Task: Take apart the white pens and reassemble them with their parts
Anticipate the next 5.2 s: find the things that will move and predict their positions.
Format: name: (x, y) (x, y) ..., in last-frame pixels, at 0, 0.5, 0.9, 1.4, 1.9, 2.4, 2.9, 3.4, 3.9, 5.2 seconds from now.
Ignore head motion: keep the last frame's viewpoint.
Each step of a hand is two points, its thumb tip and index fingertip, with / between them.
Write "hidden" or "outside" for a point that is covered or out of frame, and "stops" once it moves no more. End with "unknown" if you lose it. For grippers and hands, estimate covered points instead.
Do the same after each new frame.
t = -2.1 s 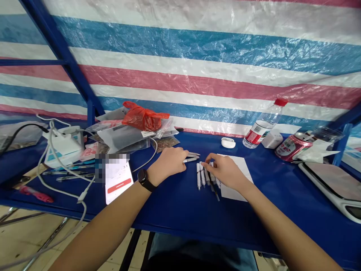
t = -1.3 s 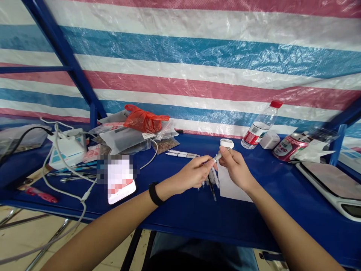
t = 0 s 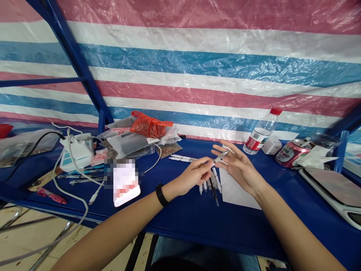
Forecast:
white pen: (212, 165) (208, 170) (208, 170) (202, 165) (202, 164) (205, 166) (191, 180) (194, 177) stops
gray pen grip section: (221, 157) (228, 152) (241, 145) (243, 154) (244, 163) (221, 156) (218, 160) hidden hidden hidden
thin pen ink refill: hidden (218, 160) (221, 158) (215, 157) (214, 157) (215, 160) (196, 161) (196, 162) (197, 160) hidden
left hand: (216, 162)/(212, 170) (216, 163)/(218, 168) (216, 162)/(219, 169) (209, 160)/(212, 165) (207, 160)/(211, 164) (214, 165)/(214, 166) (195, 162)/(194, 165) (194, 160)/(192, 171) (188, 160)/(194, 159) (268, 256)/(266, 234)
right hand: (220, 157)/(219, 141) (228, 152)/(230, 143) (239, 143)/(241, 139) (231, 156)/(238, 152) (235, 162)/(238, 161) (215, 158)/(217, 156) (213, 164)/(216, 159) (208, 166)/(211, 159) (212, 156)/(215, 162) (219, 153)/(219, 160)

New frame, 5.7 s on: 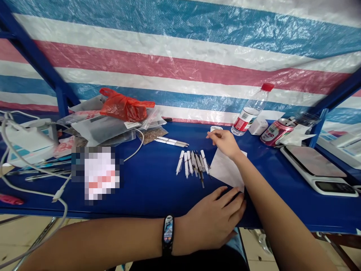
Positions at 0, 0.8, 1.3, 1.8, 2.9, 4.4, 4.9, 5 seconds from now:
left hand: (240, 233)/(246, 202) (226, 230)/(226, 198) (210, 220)/(208, 202) (200, 200)/(200, 202) (162, 173)/(161, 177) (190, 189)/(191, 187) (199, 178)/(192, 177) (199, 178)/(192, 177)
right hand: (207, 132)/(206, 139) (214, 172)/(209, 166) (211, 168)/(209, 169) (216, 169)/(208, 169) (220, 171)/(214, 170) (212, 174)/(206, 175) (214, 171)/(208, 172) (217, 171)/(210, 164)

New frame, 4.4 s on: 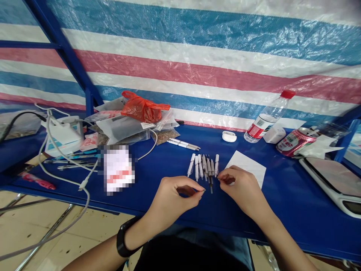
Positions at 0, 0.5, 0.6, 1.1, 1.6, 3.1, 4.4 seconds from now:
white sheet of paper: (245, 172) (243, 172) (243, 172) (242, 173) (241, 173) (243, 171) (240, 163)
left hand: (204, 193)/(205, 192) (215, 183)/(206, 182) (214, 183)/(206, 182) (211, 181)/(203, 180) (210, 183)/(202, 181) (235, 166)/(241, 171) unknown
right hand: (224, 181)/(218, 181) (227, 178)/(221, 178) (231, 178)/(223, 171) (230, 179)/(223, 179) (225, 181)/(220, 182) (239, 161)/(238, 161) (245, 150)/(241, 148)

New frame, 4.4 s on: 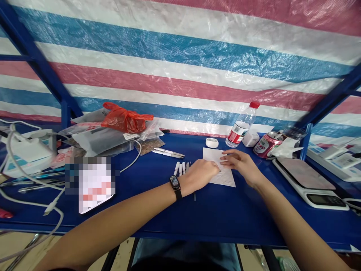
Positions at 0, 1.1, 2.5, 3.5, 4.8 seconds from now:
white pen: (168, 154) (168, 154) (168, 154) (173, 155) (191, 160)
white pen: (170, 152) (170, 152) (170, 152) (175, 153) (185, 153)
right hand: (224, 155)/(221, 153) (227, 146)/(224, 143) (212, 153)/(215, 157) (217, 144)/(215, 147) (196, 149)/(206, 161)

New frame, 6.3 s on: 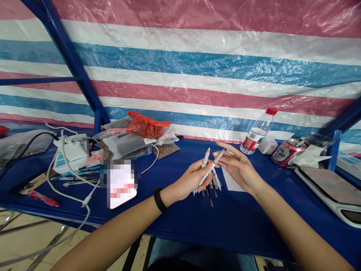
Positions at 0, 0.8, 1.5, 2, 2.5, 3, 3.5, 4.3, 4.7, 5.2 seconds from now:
white pen: (209, 171) (210, 169) (211, 169) (208, 172) (207, 172) (207, 170) (196, 160) (195, 182) stops
white pen: (205, 159) (207, 161) (205, 161) (206, 161) (205, 162) (204, 161) (195, 150) (199, 158) (198, 158) (196, 154)
gray pen grip section: (219, 156) (220, 157) (220, 156) (233, 146) (227, 151) (239, 162) (227, 159) (234, 152) (212, 169) hidden
gray pen grip section: hidden hidden hidden hidden hidden hidden hidden (207, 154) (205, 154) (200, 147)
left hand: (216, 162)/(216, 170) (218, 163)/(216, 170) (217, 162)/(215, 171) (217, 164)/(216, 172) (216, 164)/(215, 172) (213, 163)/(214, 170) (202, 152)/(202, 157) (203, 159)/(199, 166) (201, 158)/(196, 165) (203, 154)/(194, 159)
right hand: (220, 156)/(215, 146) (217, 156)/(217, 157) (216, 157)/(214, 147) (232, 145)/(234, 144) (222, 154)/(227, 150) (235, 169)/(238, 165) (221, 164)/(221, 158) (232, 140)/(235, 151) (206, 157)/(219, 169) (197, 173)/(204, 172)

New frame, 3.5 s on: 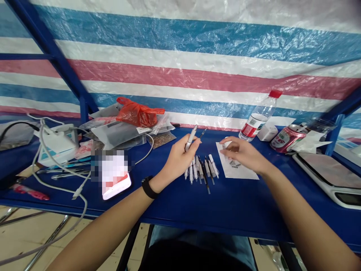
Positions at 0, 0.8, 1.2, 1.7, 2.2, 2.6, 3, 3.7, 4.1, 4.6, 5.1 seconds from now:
white pen: (192, 148) (191, 172) (191, 172) (191, 172) (191, 172) (191, 172) hidden hidden hidden hidden hidden
white pen: (191, 139) (196, 147) (195, 147) (192, 143) (184, 147) (192, 145) (208, 157) (207, 156) (206, 158) (205, 166) (202, 162)
gray pen grip section: (226, 148) (233, 139) (210, 157) hidden hidden hidden hidden hidden hidden hidden hidden
gray pen grip section: hidden (205, 142) (203, 142) (197, 135) (189, 143) (198, 140) (204, 141) (217, 145) (216, 144) (225, 143) (233, 139)
left hand: (199, 141)/(199, 146) (200, 148)/(195, 155) (198, 147)/(193, 155) (201, 143)/(190, 148) (188, 151)/(180, 154) (194, 148)/(194, 151) (215, 154)/(206, 162) (215, 151)/(208, 158) (213, 150)/(210, 160) (215, 154)/(215, 162) (213, 150)/(214, 160)
right hand: (219, 152)/(219, 146) (232, 126)/(234, 138) (204, 146)/(216, 158) (193, 163)/(201, 161) (210, 144)/(215, 151) (210, 140)/(213, 156) (213, 141)/(218, 157) (215, 142)/(213, 138) (215, 146)/(212, 134) (224, 144)/(220, 129) (229, 137)/(228, 132)

